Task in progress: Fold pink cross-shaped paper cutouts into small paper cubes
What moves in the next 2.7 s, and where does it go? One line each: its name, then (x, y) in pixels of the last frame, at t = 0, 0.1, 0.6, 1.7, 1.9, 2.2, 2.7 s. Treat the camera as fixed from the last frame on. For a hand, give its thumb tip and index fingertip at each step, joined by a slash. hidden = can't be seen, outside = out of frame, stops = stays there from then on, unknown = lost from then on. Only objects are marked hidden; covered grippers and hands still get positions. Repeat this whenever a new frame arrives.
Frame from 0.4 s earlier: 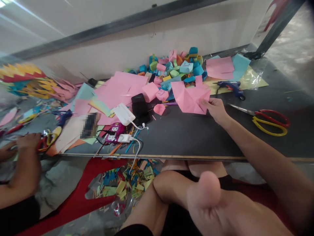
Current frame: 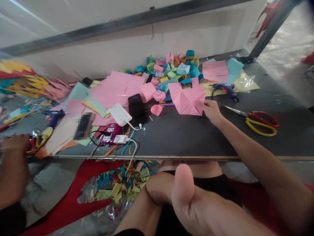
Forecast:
pink creased origami paper: (190, 101) (190, 101) (185, 96) (190, 107) (191, 108) (191, 107) (190, 110)
right hand: (193, 102)/(196, 108) (193, 102)/(196, 107) (194, 100)/(197, 108) (191, 109)/(200, 86) (191, 108)/(199, 88) (189, 108)/(195, 98) (196, 103)/(196, 105)

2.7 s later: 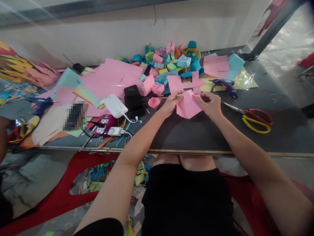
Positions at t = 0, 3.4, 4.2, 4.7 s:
left hand: (186, 95)/(185, 93) (193, 112)/(196, 110) (186, 115)/(187, 114) (185, 112)/(185, 115)
right hand: (196, 97)/(196, 100) (193, 107)/(191, 103) (194, 117)/(191, 113) (195, 109)/(197, 112)

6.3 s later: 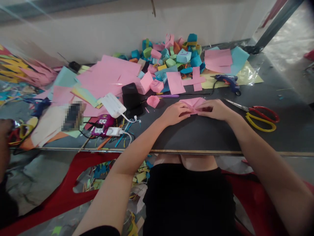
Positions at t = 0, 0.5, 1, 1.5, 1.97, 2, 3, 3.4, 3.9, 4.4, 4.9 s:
left hand: (189, 115)/(192, 112) (189, 116)/(193, 115) (186, 109)/(185, 112) (185, 109)/(184, 110) (183, 112)/(187, 109) (183, 113)/(186, 109) (178, 125)/(178, 112) (191, 121)/(189, 110) (191, 125)/(187, 111) stops
right hand: (198, 113)/(195, 112) (198, 113)/(198, 116) (197, 107)/(194, 108) (196, 107)/(197, 108) (198, 107)/(198, 107) (199, 107)/(198, 107) (198, 106)/(197, 107) (199, 107)/(198, 107) (201, 105)/(199, 102) (190, 123)/(186, 111) (205, 121)/(204, 110)

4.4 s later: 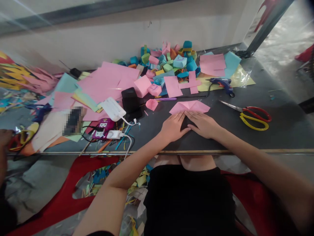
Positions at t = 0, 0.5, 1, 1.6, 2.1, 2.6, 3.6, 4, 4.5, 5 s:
pink creased origami paper: (189, 107) (190, 107) (192, 113) (186, 119) (189, 116) (188, 114) stops
left hand: (190, 127)/(185, 113) (189, 127)/(184, 112) (185, 117)/(185, 108) (183, 114)/(185, 114) (185, 123)/(186, 119) (182, 118)/(184, 117) (181, 113)/(184, 112) (183, 115)/(184, 115) stops
right hand: (188, 124)/(184, 113) (202, 122)/(201, 112) (182, 142)/(181, 128) (195, 121)/(190, 118) (190, 124)/(190, 119) (191, 116)/(190, 119) (194, 113)/(193, 111) (192, 112)/(190, 113) (193, 113)/(194, 114) (191, 112)/(198, 114)

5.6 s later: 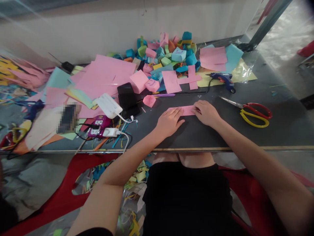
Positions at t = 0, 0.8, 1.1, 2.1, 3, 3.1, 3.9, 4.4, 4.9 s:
pink creased origami paper: (186, 111) (183, 111) (185, 110) (186, 111) (185, 113) (186, 113) (186, 112) (186, 104) (184, 100)
left hand: (183, 120)/(183, 110) (186, 125)/(182, 110) (187, 123)/(181, 109) (181, 111)/(184, 105) (178, 118)/(181, 110) (177, 120)/(181, 111) (181, 112)/(180, 111) (182, 104)/(179, 107) (179, 98)/(176, 100)
right hand: (192, 109)/(195, 113) (187, 113)/(179, 102) (182, 124)/(180, 108) (190, 108)/(187, 107) (197, 117)/(185, 112) (196, 123)/(186, 112) (191, 111)/(189, 112) (186, 103)/(185, 103) (186, 96)/(184, 99)

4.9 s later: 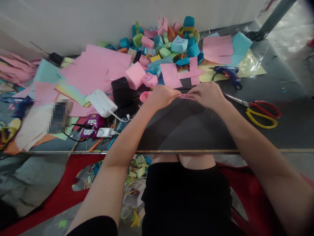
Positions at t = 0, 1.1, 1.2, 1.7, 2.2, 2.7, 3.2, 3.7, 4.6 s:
pink creased origami paper: (185, 96) (189, 83) (189, 84) (191, 90) (193, 92) (198, 92) (199, 88) (201, 76) (202, 76)
left hand: (180, 95)/(176, 97) (178, 89)/(176, 87) (177, 90)/(176, 87) (189, 92)/(188, 94) (195, 94)/(193, 99) (194, 112)/(193, 109) (194, 106)/(193, 105) (195, 106)/(193, 98) (195, 94)/(191, 102)
right hand: (187, 93)/(185, 95) (198, 81)/(200, 80) (197, 80)/(201, 81) (194, 85)/(195, 86) (190, 83)/(197, 88) (203, 74)/(201, 85) (206, 70)/(203, 82) (192, 81)/(196, 89) (185, 91)/(188, 94)

